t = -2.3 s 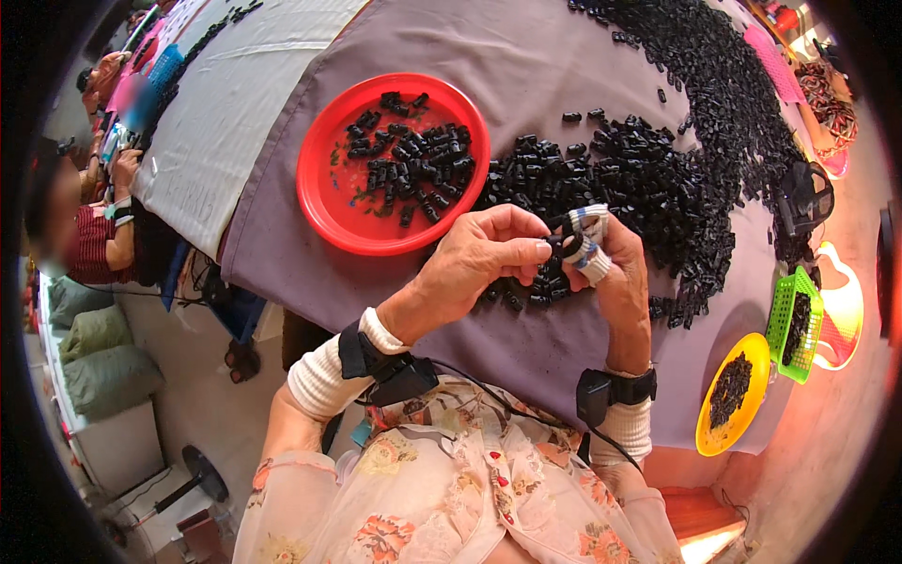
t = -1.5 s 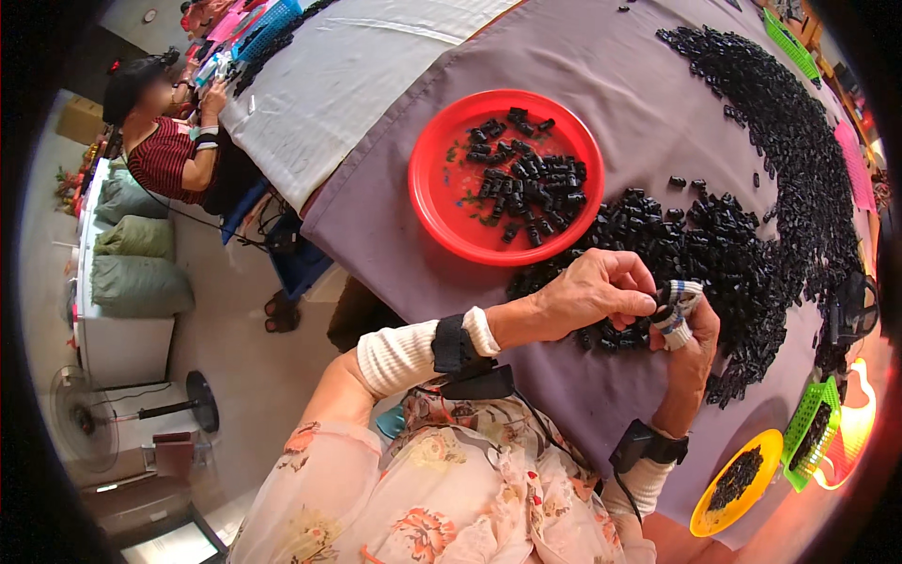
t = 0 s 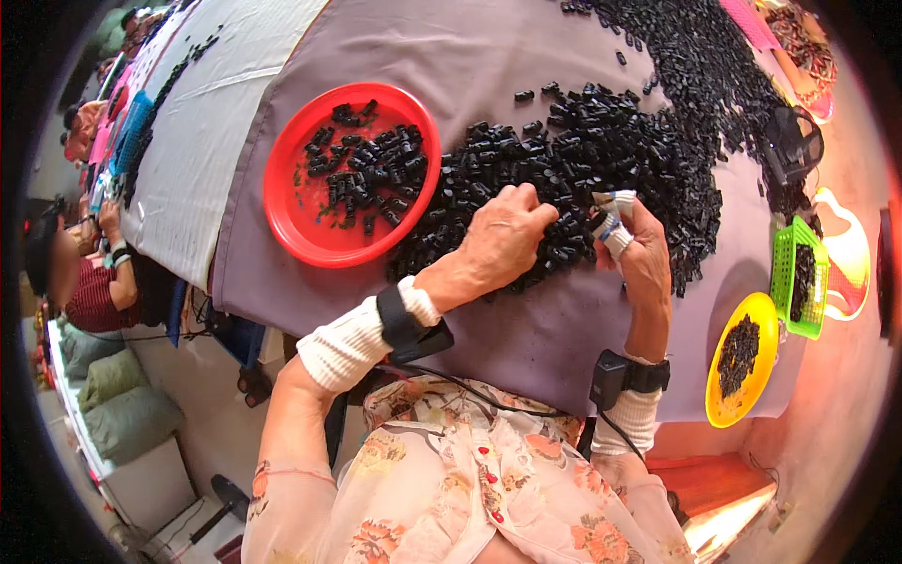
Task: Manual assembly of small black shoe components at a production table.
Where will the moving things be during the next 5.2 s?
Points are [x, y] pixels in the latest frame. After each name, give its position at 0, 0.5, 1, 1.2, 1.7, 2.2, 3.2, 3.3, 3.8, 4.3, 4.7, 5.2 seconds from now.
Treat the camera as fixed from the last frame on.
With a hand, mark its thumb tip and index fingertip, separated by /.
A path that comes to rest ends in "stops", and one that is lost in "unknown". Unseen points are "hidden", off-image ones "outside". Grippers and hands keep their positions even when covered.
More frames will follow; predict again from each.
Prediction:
small cloth-wrapped trimming knife: [615, 203] [584, 203] [529, 201] [533, 205] [528, 211] [531, 214] [528, 220] [533, 219] [531, 217] stops
small black shoe component: hidden [511, 211] [478, 213] [480, 210] [499, 219] [501, 222] [498, 224] [502, 225] [501, 222] [501, 227] [498, 231] [499, 222]
left hand: [534, 234]/[546, 216] [503, 221]/[511, 215] [461, 207]/[482, 207] [462, 206]/[483, 205] [478, 212]/[501, 210] [483, 212]/[502, 217] [486, 218]/[507, 219] [487, 216]/[508, 220] [487, 212]/[507, 216] [489, 216]/[508, 219] [489, 218]/[503, 222] [483, 215]/[506, 209]
right hand: [604, 225]/[593, 206] [566, 224]/[562, 199] [510, 230]/[504, 197] [511, 233]/[507, 196] [497, 244]/[498, 193] [494, 244]/[502, 202] [492, 252]/[502, 203] [494, 250]/[503, 205] stops

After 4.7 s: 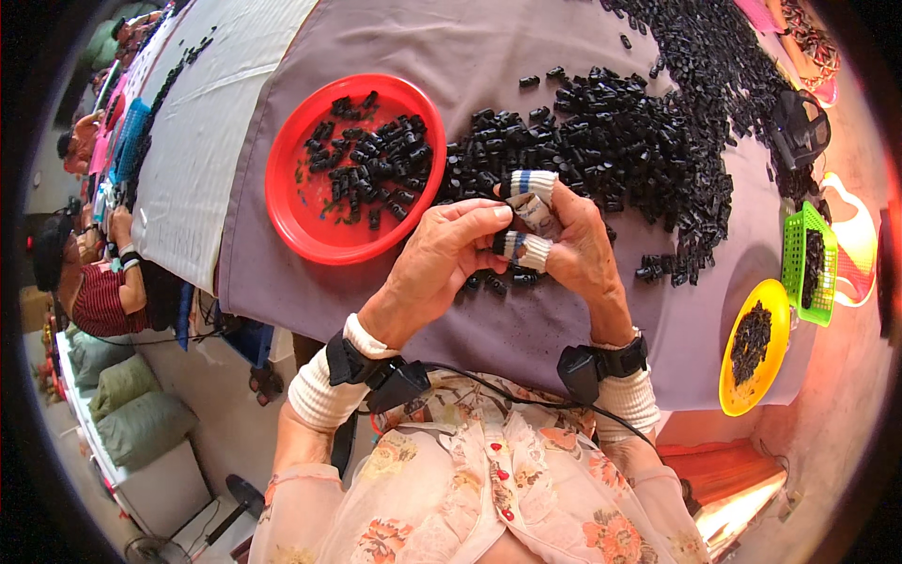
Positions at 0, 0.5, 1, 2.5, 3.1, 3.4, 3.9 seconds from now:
left hand: [498, 208]/[513, 213] [492, 205]/[515, 198] stops
right hand: [504, 243]/[511, 191] [505, 236]/[509, 194] [508, 240]/[519, 217] [503, 246]/[513, 225] [498, 252]/[512, 233] [502, 247]/[517, 223] [498, 258]/[513, 239]

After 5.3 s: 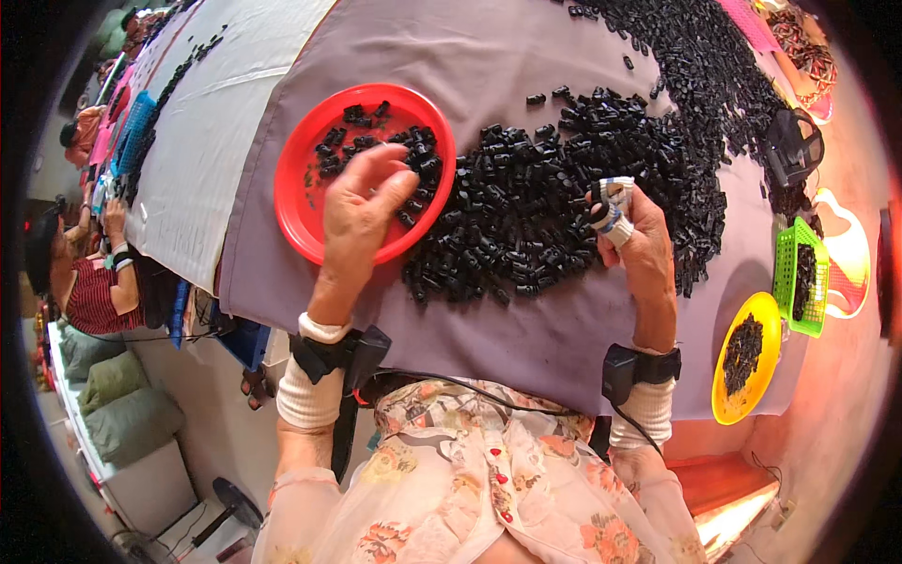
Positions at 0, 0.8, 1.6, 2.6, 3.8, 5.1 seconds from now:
small cloth-wrapped trimming knife: [615, 202] [600, 221] [527, 220] [544, 222] stops
small black shoe component: hidden hidden [494, 222] [504, 225] [519, 232] [511, 229]
left hand: [419, 180]/[419, 157] [529, 232]/[529, 221] [473, 208]/[498, 198] [481, 209]/[498, 203] [500, 224]/[517, 227] [494, 215]/[509, 207]
right hand: [593, 211]/[591, 202] [588, 241]/[580, 221] [499, 257]/[507, 232] [511, 254]/[516, 204] [518, 256]/[525, 208] [513, 250]/[519, 205]

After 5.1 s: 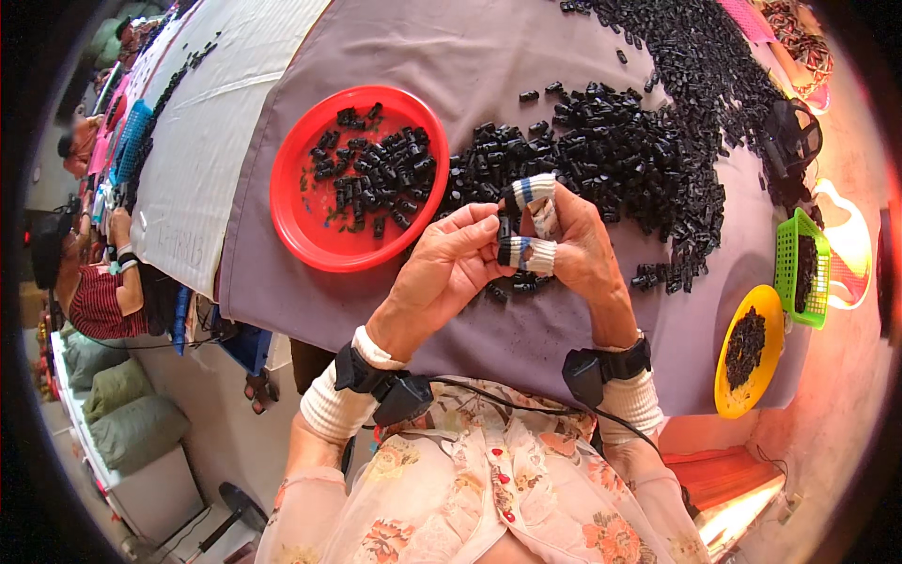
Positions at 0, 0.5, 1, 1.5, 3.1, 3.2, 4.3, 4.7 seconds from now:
small cloth-wrapped trimming knife: [543, 216] [541, 216] [540, 220] [545, 215] [530, 224] [534, 221] [526, 230] [532, 222]
right hand: [508, 249]/[513, 202] [506, 246]/[510, 203] [506, 254]/[511, 209] [508, 244]/[514, 201] [505, 262]/[515, 240] [506, 259]/[515, 238] [504, 266]/[514, 246] [505, 259]/[529, 239]

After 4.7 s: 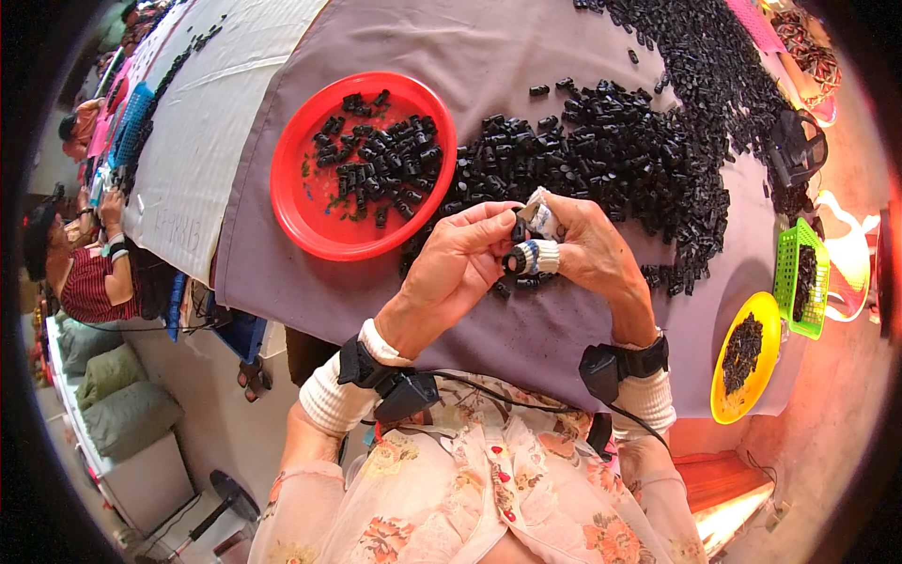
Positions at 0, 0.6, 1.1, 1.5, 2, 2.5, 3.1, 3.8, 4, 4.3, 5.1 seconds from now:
small cloth-wrapped trimming knife: [540, 217] [561, 203] [545, 218] [543, 217] [543, 218] [547, 211] [537, 218] [525, 226] [531, 221] [524, 229] [617, 204]
left hand: [502, 212]/[520, 205] [495, 207]/[514, 194] [505, 221]/[519, 212] [498, 224]/[513, 214] [495, 217]/[511, 214] [491, 216]/[511, 201] [493, 214]/[512, 203] [493, 216]/[508, 208] [495, 217]/[509, 206] [493, 214]/[508, 206] [561, 265]/[574, 246]
right hand: [511, 254]/[536, 234] [521, 237]/[536, 212] [517, 248]/[528, 206] [516, 247]/[524, 208] [516, 242]/[525, 213] [517, 236]/[526, 205] [507, 248]/[526, 226] [505, 258]/[522, 238] [507, 252]/[526, 233] [504, 262]/[521, 242] [605, 224]/[597, 212]

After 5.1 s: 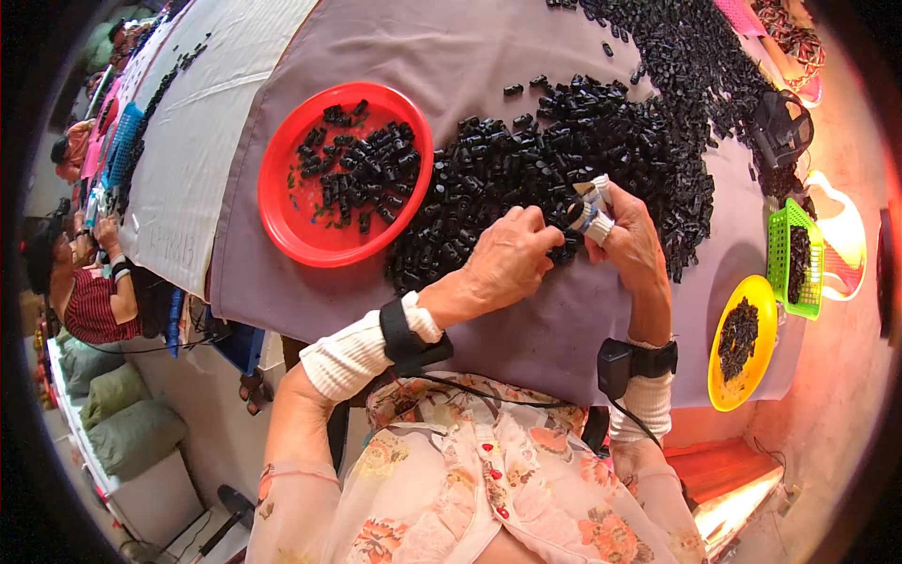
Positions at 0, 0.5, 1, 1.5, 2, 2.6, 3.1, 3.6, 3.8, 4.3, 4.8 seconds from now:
small cloth-wrapped trimming knife: [593, 195] [561, 199] [505, 203] [511, 200] [511, 203] [512, 215] [531, 208] [538, 210] [543, 207] stops
small black shoe component: hidden [493, 206] [464, 206] [470, 210] [478, 213] [494, 223] [506, 217] [510, 218] [513, 217] stops
left hand: [543, 260]/[555, 240] [480, 200]/[499, 204] [439, 198]/[464, 192] [447, 202]/[472, 192] [453, 203]/[474, 191] [471, 209]/[483, 197] [482, 211]/[506, 214] [488, 216]/[511, 223] [493, 217]/[510, 226] [500, 208]/[517, 219] [494, 211]/[516, 212]
right hand: [583, 215]/[574, 204] [548, 228]/[540, 204] [482, 235]/[487, 215] [488, 232]/[490, 208] [493, 235]/[491, 214] [486, 247]/[485, 199] [496, 241]/[498, 194] [500, 245]/[504, 200] [503, 243]/[509, 196] [513, 238]/[515, 190] [509, 237]/[515, 190]

